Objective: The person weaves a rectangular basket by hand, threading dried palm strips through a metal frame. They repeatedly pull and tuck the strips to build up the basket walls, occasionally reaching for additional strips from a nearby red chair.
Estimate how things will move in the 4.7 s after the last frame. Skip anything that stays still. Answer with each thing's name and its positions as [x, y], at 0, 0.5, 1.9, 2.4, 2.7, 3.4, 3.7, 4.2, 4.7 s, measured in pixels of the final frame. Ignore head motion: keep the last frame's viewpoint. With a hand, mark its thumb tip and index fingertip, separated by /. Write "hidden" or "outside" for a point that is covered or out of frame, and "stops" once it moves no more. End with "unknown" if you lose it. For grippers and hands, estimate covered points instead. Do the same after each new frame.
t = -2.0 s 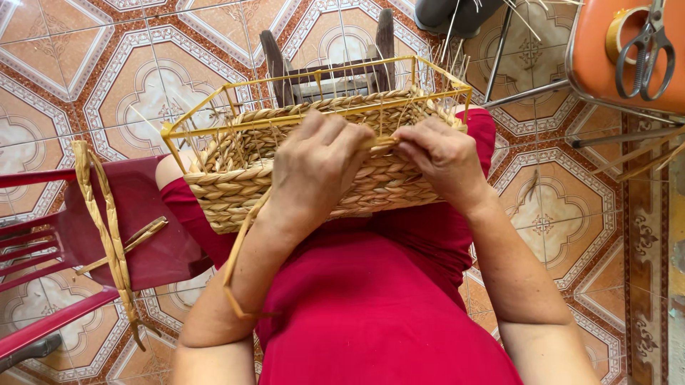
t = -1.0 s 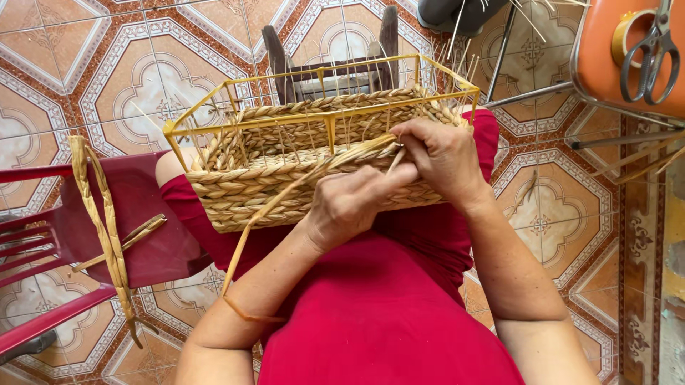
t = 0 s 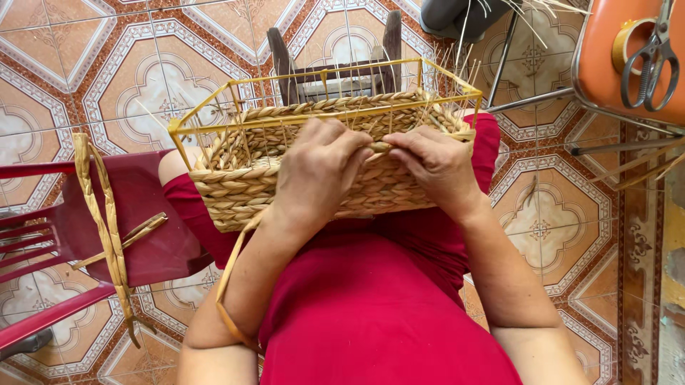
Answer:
woven basket with yellow metal frame: [326, 148] [329, 147] [359, 149] [362, 145] [357, 146] [336, 145] [327, 143] [319, 141] [323, 137]
thin golden palm strip: [241, 235] [253, 226] [330, 207] [337, 205] [330, 204] [308, 210] [339, 179] [339, 179] hidden
long tapered palm strip: [110, 203] [110, 203] [101, 218] [112, 213] [124, 210] [71, 221] [111, 229] [211, 196] [236, 187]
long thick palm strip: [105, 231] [105, 231] [101, 237] [116, 237] [121, 235] [97, 234] stops
left hand: [368, 149]/[365, 141] [395, 142]/[394, 139] [118, 224]/[114, 220] [132, 220]/[116, 211] [145, 218]/[129, 216] [116, 230]/[120, 211] [257, 230]/[252, 211] [361, 175]/[361, 158] [378, 148]/[375, 134]
right hand: [394, 150]/[391, 132] [406, 137]/[405, 133] [472, 147]/[468, 142] [463, 150]/[459, 150] [450, 150]/[447, 149] [406, 184]/[403, 168] [381, 210]/[382, 201] [400, 146]/[404, 122] [400, 155]/[407, 149]

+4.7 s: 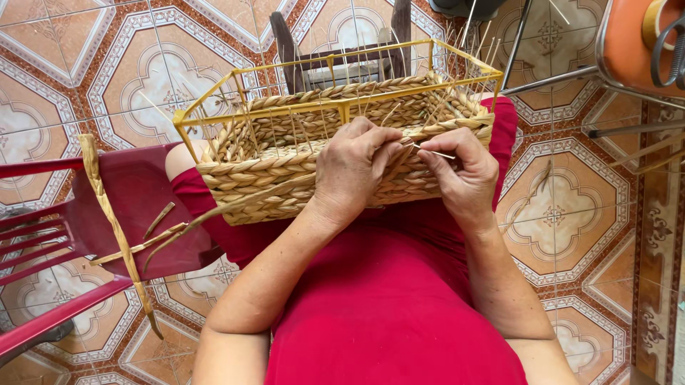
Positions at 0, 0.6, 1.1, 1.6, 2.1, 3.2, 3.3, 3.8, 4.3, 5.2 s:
thin golden palm strip: hidden hidden [235, 214] [277, 111] [271, 202] [237, 176] [197, 201] [225, 192] [240, 181] [245, 212]
long tapered palm strip: [262, 195] [236, 165] [218, 181] [231, 201] [263, 226] [256, 190] [217, 189] [219, 126] [344, 49] [234, 197]
left hand: [399, 145]/[396, 130] [401, 157]/[391, 135] [376, 150]/[369, 144] [384, 150]/[378, 133] [377, 150]/[376, 130] [361, 150]/[362, 145] [368, 152]/[370, 140] [357, 152]/[340, 140] [365, 140]/[368, 133] [345, 162]/[351, 141]
right hand: [421, 151]/[429, 146] [404, 114]/[409, 112] [401, 137]/[401, 122] [393, 130]/[393, 121] [391, 135]/[376, 124] [380, 128]/[385, 123] [382, 129]/[384, 121] [368, 139]/[367, 128] [389, 126]/[384, 114] [376, 125]/[380, 115]

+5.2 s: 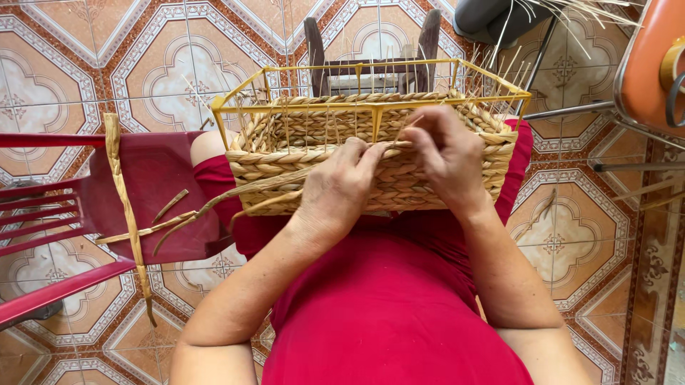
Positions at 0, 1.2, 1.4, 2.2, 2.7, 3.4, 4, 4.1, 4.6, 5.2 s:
woven basket with yellow metal frame: [369, 139] [369, 139] [369, 137] [371, 136] [376, 139] [379, 135] [383, 140] stops
thin golden palm strip: [268, 201] [270, 67] [278, 59] [436, 127] [480, 115] [327, 125] [241, 161] [241, 161] [203, 156] [193, 166]
long tapered palm strip: [257, 185] [355, 213] [369, 217] [371, 200] [358, 195] [331, 217] [331, 217] [331, 217] [203, 185] [329, 57]
left hand: [370, 162]/[379, 143] [366, 132]/[365, 128] [370, 127]/[369, 122] [346, 136]/[343, 126] [348, 127]/[355, 126] [294, 163]/[296, 149] [196, 208]/[193, 193] [348, 207]/[334, 181] [348, 151]/[351, 143] [366, 132]/[370, 134]
right hand: [406, 129]/[411, 120] [385, 143]/[384, 125] [370, 153]/[381, 128] [385, 144]/[389, 137] [385, 148]/[391, 136] [435, 137]/[437, 128] [434, 151]/[430, 140] [420, 150]/[414, 138] [366, 158]/[365, 134] [385, 143]/[383, 131]

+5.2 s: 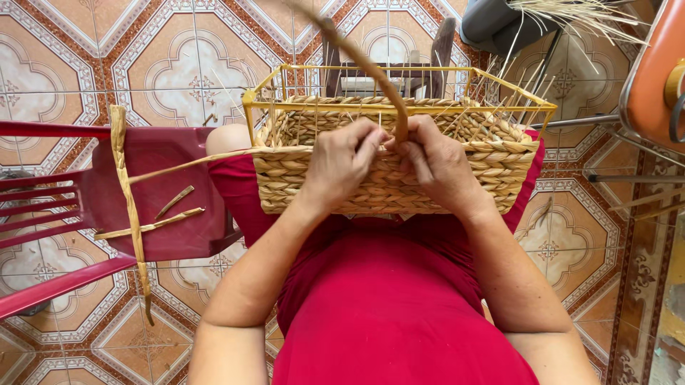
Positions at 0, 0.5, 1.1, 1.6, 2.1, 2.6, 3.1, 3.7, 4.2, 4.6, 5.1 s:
woven basket with yellow metal frame: [396, 141] [396, 140] [392, 138] [393, 140] [397, 139] [393, 143] [374, 142] [372, 138] [381, 143] [386, 142] [392, 136]
thin golden palm strip: [214, 158] [354, 169] [222, 168] [259, 117] [263, 172] [215, 171] [218, 159] [218, 159] [218, 159] [218, 159] [243, 143]
long tapered palm strip: [359, 56] [232, 101] [168, 182] [186, 152] [263, 230] [328, 188] [289, 218] [289, 218] [289, 218] [289, 218] [359, 165]
long thick palm strip: [133, 214] [133, 214] [133, 214] [133, 214] [133, 214] [133, 214] [115, 220] [103, 202] [132, 184] stops
medium pale palm strip: [150, 226] [150, 226] [150, 226] [150, 226] [150, 226] [150, 226] [150, 226] [118, 215] [139, 213] [102, 234] [247, 178]
left hand: [382, 132]/[385, 135] [336, 163]/[326, 142] [349, 159]/[350, 151] [367, 147]/[357, 141] [370, 166]/[376, 154] [311, 147]/[310, 151] [120, 181]/[116, 174] [145, 186]/[144, 183] [128, 176]/[140, 171] [97, 232]/[97, 223] [362, 149]/[354, 142]
right hand: [399, 144]/[397, 132] [386, 147]/[388, 142] [390, 145]/[389, 131] [373, 140]/[375, 133] [380, 137]/[376, 131] [371, 135]/[374, 132] [425, 160]/[421, 158] [416, 164]/[412, 162] [419, 174]/[411, 169] [401, 160]/[397, 143] [385, 159]/[390, 153]

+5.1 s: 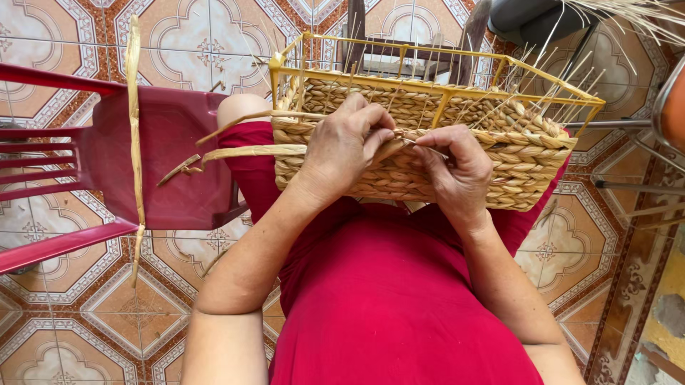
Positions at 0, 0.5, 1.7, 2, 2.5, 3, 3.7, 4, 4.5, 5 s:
thin golden palm strip: [273, 113] [271, 95] [254, 119] [257, 128] [266, 146] [275, 123] [287, 91] [293, 76] [288, 134] [226, 194]
long tapered palm strip: [380, 153] hidden [403, 86] [403, 43] [213, 116] [219, 101] [316, 122] [229, 118] [229, 131] [215, 137]
medium pale palm strip: [273, 151] [276, 154] [255, 170] [264, 154] [271, 197] [275, 184] [288, 56] [282, 79] [287, 112] [269, 123]
left hand: [395, 134]/[387, 127] [401, 139]/[393, 132] [392, 118]/[394, 109] [375, 118]/[377, 108] [362, 145]/[368, 121] [363, 160]/[357, 129] [353, 142]/[349, 133] [369, 113]/[377, 101] [377, 109]/[379, 108] [332, 142]/[325, 115]
right hand: [416, 147]/[424, 142] [410, 140]/[414, 135] [404, 122]/[403, 114] [403, 116]/[401, 113] [384, 123]/[379, 111] [392, 114]/[405, 98] [379, 118]/[379, 107] [383, 119]/[383, 108] [382, 121]/[381, 112] [364, 125]/[356, 115]

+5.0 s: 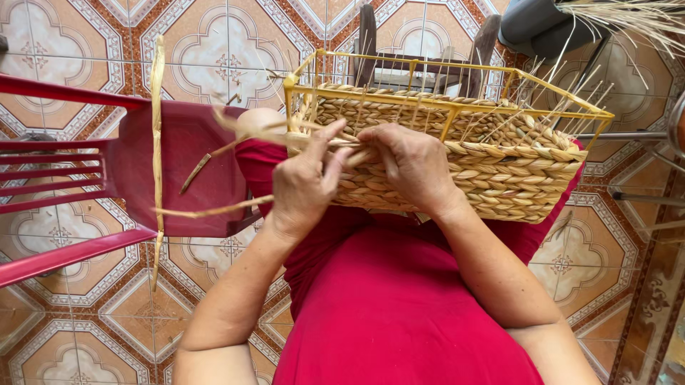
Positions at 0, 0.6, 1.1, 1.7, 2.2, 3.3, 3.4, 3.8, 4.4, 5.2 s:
thin golden palm strip: [241, 205] [243, 183] [245, 160] [246, 175] hidden hidden hidden hidden hidden hidden
long tapered palm strip: [229, 148] [212, 154] [232, 158] [287, 56] [237, 114] [207, 119] [204, 119] [226, 165] [300, 167] [276, 60]
medium pale palm strip: [284, 137] [246, 151] [259, 137] [253, 150] [239, 163] [245, 104] [246, 98] [298, 22] [242, 135] [213, 171]
left hand: [344, 155]/[337, 128] [337, 153]/[349, 132] [340, 137]/[346, 134] [360, 117]/[363, 103] [326, 144]/[319, 120] [304, 167]/[294, 148] [327, 157]/[318, 144] [337, 133]/[337, 130] [292, 143]/[280, 117] [308, 117]/[309, 107]
right hand: [375, 138]/[368, 129] [386, 125]/[388, 114] [361, 134]/[361, 130] [368, 126]/[368, 120] [358, 136]/[353, 128] [337, 131]/[342, 123] [343, 128]/[346, 123] [358, 125]/[356, 117] [341, 122]/[341, 114] [322, 124]/[324, 117]

